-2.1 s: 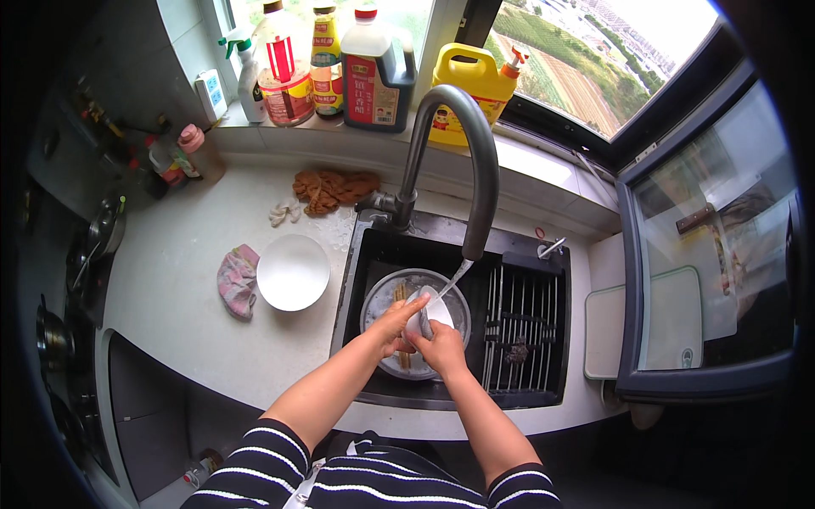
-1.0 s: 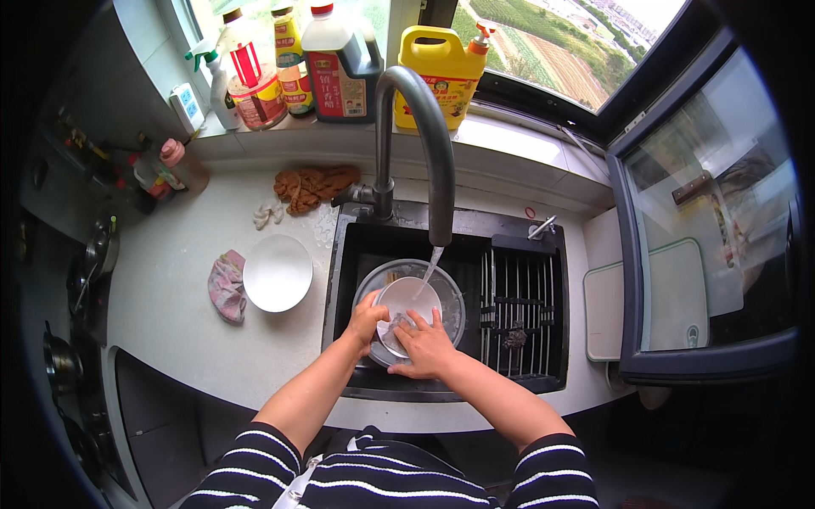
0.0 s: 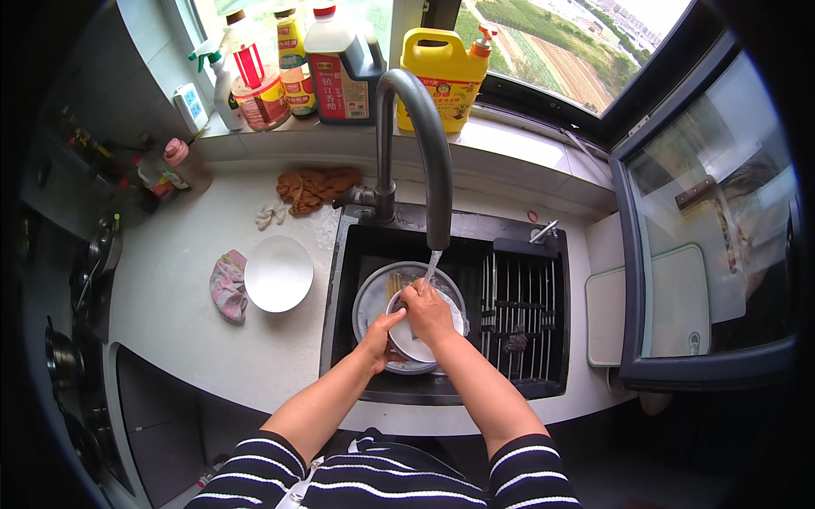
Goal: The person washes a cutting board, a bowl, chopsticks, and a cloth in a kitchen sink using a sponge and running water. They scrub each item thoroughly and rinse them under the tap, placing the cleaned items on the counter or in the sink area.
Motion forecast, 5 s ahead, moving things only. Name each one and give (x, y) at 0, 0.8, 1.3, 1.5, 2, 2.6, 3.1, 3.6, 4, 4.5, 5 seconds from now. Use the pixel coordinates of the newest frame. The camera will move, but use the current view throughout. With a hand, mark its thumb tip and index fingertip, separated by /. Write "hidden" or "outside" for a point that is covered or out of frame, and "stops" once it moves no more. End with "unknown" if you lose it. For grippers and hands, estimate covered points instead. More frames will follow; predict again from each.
white ceramic bowl: (420, 328) (415, 318) (418, 300) (411, 308) (412, 300) (418, 309) (416, 315) (419, 290) (412, 302) (400, 305) (315, 258)
gray scrubbing sponge cloth: (415, 303) (434, 345) (463, 300) (421, 283) (446, 301) (440, 288) (459, 330) (439, 307) (406, 325) (421, 341) (428, 333)
left hand: (403, 309)/(409, 312) (392, 301)/(410, 307) (395, 276)/(401, 297) (399, 286)/(401, 304) (386, 283)/(400, 285) (415, 301)/(419, 305) (381, 272)/(391, 276) (391, 293)/(388, 285) (415, 300)/(402, 295) (391, 330)/(397, 280) (283, 272)/(296, 262)
right hand: (410, 306)/(408, 297) (434, 361)/(429, 344) (477, 294)/(461, 289) (416, 303)/(417, 283) (447, 311)/(442, 296) (440, 296)/(441, 288) (458, 292)/(435, 296) (446, 278)/(436, 280) (389, 328)/(399, 322) (427, 343)/(422, 340) (435, 335)/(430, 332)

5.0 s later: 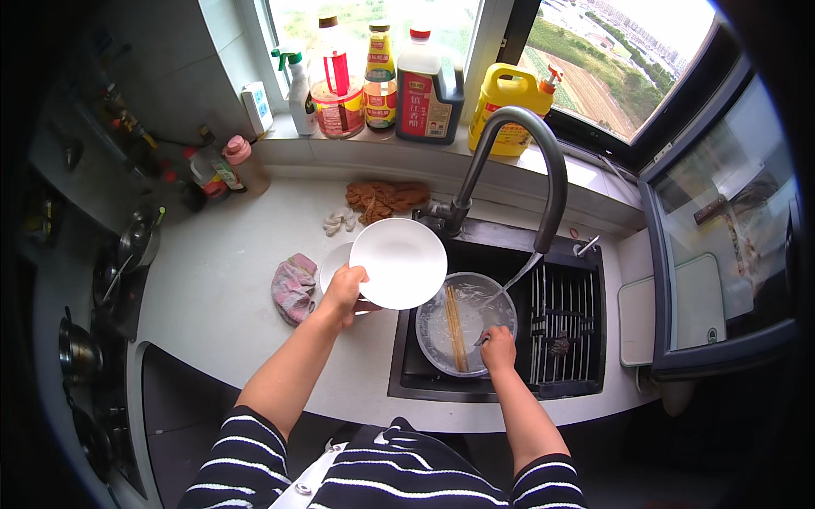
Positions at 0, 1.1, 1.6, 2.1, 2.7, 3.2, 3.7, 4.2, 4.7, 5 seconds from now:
white ceramic bowl: (397, 263) (353, 278) stops
white ceramic bowl: hidden (442, 328) (456, 307) (475, 316) (472, 319) (473, 313) (473, 321) (487, 310) (470, 314) (481, 308)
gray scrubbing sponge cloth: (483, 338) hidden (461, 325) (458, 330) (459, 336) (460, 337) (499, 323) (522, 325) (483, 297) (507, 318)
left hand: (367, 275)/(373, 268) (324, 292)/(306, 292) (467, 309)/(445, 307) (460, 322)/(448, 312) (459, 324)/(446, 313) (456, 322)/(448, 311) (454, 304)/(465, 306) (453, 280)/(474, 291) (453, 294)/(456, 313) (454, 294)/(466, 306)
right hand: (489, 340)/(484, 337) (445, 347)/(444, 341) (450, 333)/(447, 321) (455, 350)/(455, 334) (459, 354)/(459, 339) (456, 347)/(459, 339) (508, 343)/(498, 336) (525, 310)/(514, 304) (482, 311)/(481, 293) (512, 300)/(485, 298)

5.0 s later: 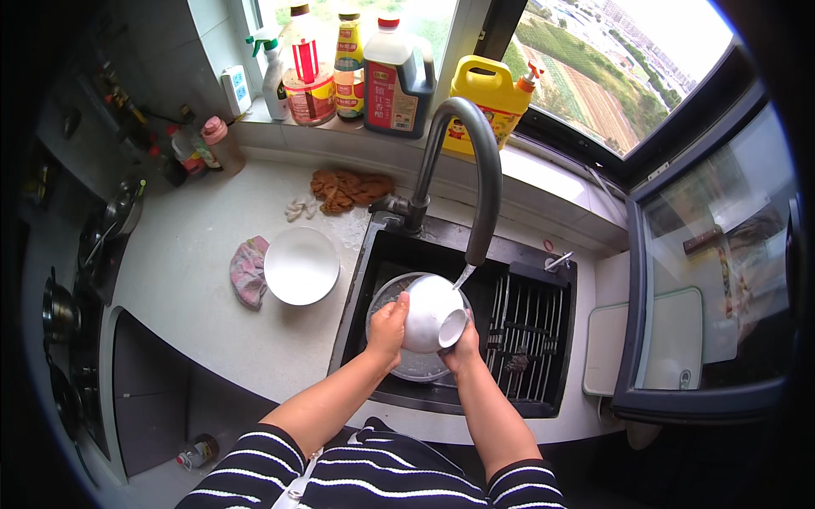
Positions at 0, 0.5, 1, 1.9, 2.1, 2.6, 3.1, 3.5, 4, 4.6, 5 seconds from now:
white ceramic bowl: (432, 313) (426, 317) (435, 311) (420, 304) (429, 338) (431, 319) (443, 319) (432, 313) (421, 324) (413, 327) (421, 339)
gray scrubbing sponge cloth: (461, 327) (441, 316) (453, 329) (441, 300) (434, 294) (469, 341) (471, 328) (436, 333) (428, 345) (418, 353) (445, 340)
left hand: (400, 295)/(415, 309) (430, 317)/(434, 315) (435, 319)/(439, 315) (415, 290)/(423, 291) (430, 314)/(437, 322) (411, 274)/(420, 281) (421, 317)/(415, 301) (427, 292)/(432, 307) (405, 320)/(407, 309) (393, 325)/(398, 308) (399, 328)/(412, 318)
right hand: (468, 309)/(442, 302) (452, 305)/(447, 296) (468, 308)/(455, 319) (433, 315)/(448, 293) (441, 300)/(436, 292) (474, 298)/(452, 297) (469, 310)/(461, 308) (418, 336)/(429, 333) (432, 359)/(424, 348) (420, 367)/(415, 358) (448, 356)/(439, 348)

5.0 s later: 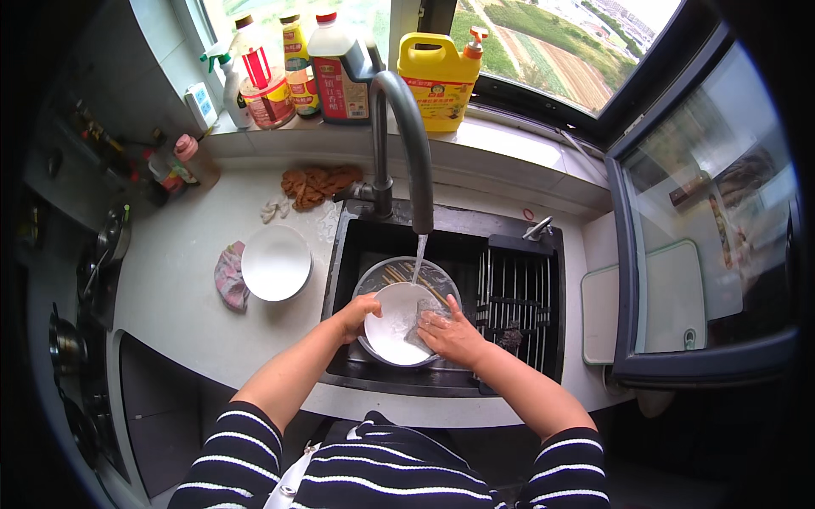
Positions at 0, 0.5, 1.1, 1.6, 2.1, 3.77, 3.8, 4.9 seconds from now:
white ceramic bowl: (404, 323) (410, 312) (412, 307) (399, 287) (386, 311) (273, 262) stops
bunch of wooden chopsticks: (420, 285) (420, 285) (420, 285) (420, 285) (420, 285) (399, 311) (399, 308) (390, 312)
gray scrubbing sponge cloth: (428, 322) (460, 320) (429, 278) (424, 300) (433, 315) hidden hidden (397, 309)
left hand: (379, 314)/(393, 303) (368, 268)/(412, 283) (397, 291)/(393, 315) (389, 278)/(402, 276) (378, 302)/(384, 296) (370, 343)/(373, 311) (372, 342)/(374, 308) (400, 334)/(400, 350)
right hand: (432, 338)/(422, 331) (440, 331)/(435, 321) (433, 280)/(430, 267) (406, 314)/(433, 291) (430, 299)/(437, 312) (398, 333)/(396, 331) (399, 332)/(396, 330) (398, 299)/(390, 302)

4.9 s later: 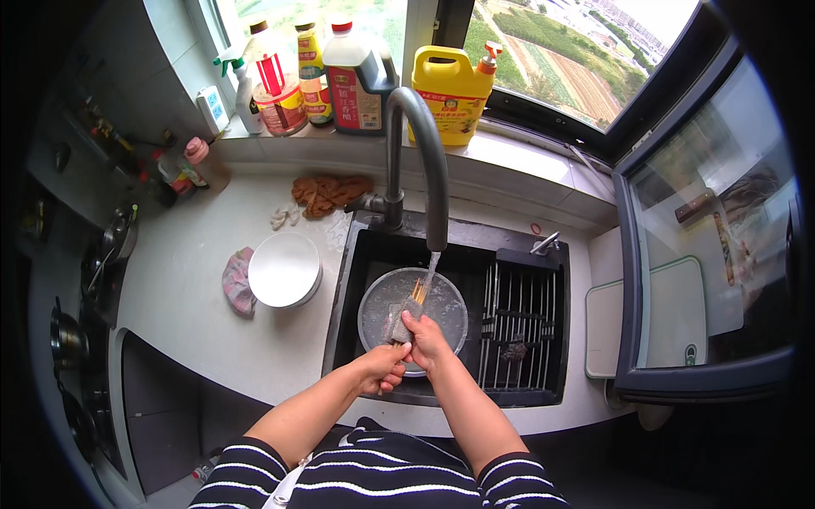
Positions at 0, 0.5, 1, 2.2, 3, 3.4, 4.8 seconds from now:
bunch of wooden chopsticks: (404, 327) (413, 327) (413, 336) (415, 325) (398, 302) (411, 328) (411, 332)
gray scrubbing sponge cloth: (406, 321) (437, 291) (436, 295) (427, 299) (420, 319) (421, 312) (450, 293)
left hand: (408, 345)/(407, 360) (402, 348)/(405, 347) (400, 358)/(393, 377) (403, 351)/(401, 369) (384, 340)/(380, 350) (395, 355)/(393, 374) (392, 354)/(390, 375)
right hand: (407, 311)/(399, 313) (441, 285)/(431, 289) (437, 287)/(429, 290) (432, 288)/(421, 292) (433, 307)/(411, 308) (427, 302)/(415, 299) (448, 284)/(438, 290)

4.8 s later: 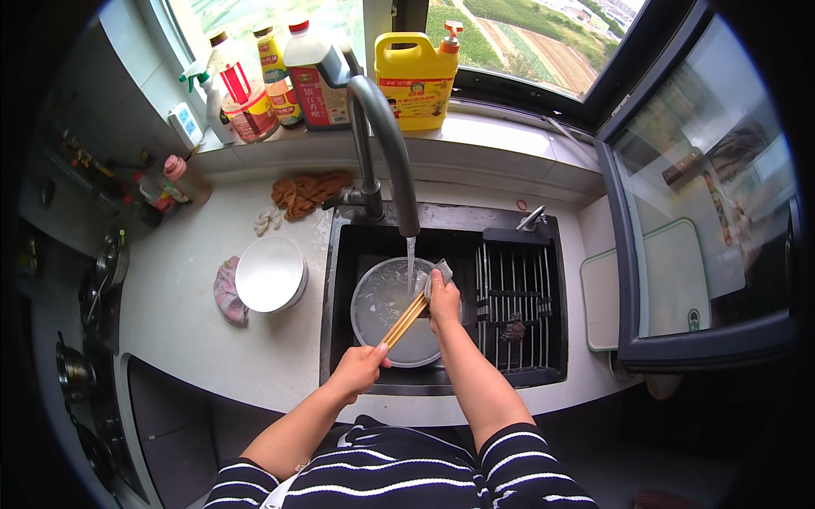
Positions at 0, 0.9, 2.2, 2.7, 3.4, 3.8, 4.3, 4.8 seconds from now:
bunch of wooden chopsticks: (404, 322) (400, 324) (397, 280) (383, 266) (407, 318) (432, 301) (314, 271) (281, 279)
gray scrubbing sponge cloth: (438, 279) (418, 278) (416, 311) (477, 316) (507, 308) stops
left hand: (385, 346)/(386, 367) (391, 351)/(392, 369) (397, 246)/(404, 254) (379, 207)/(389, 227) (417, 293)/(419, 301) (410, 329)/(401, 332) (300, 323)/(293, 328) (280, 307)/(293, 312)
right hand: (436, 270)/(427, 277) (419, 268)/(407, 274) (408, 310)/(407, 316) (469, 314)/(477, 319) (408, 281)/(397, 278) (473, 253)/(461, 255) (454, 303)/(444, 306) (414, 311)/(418, 312)

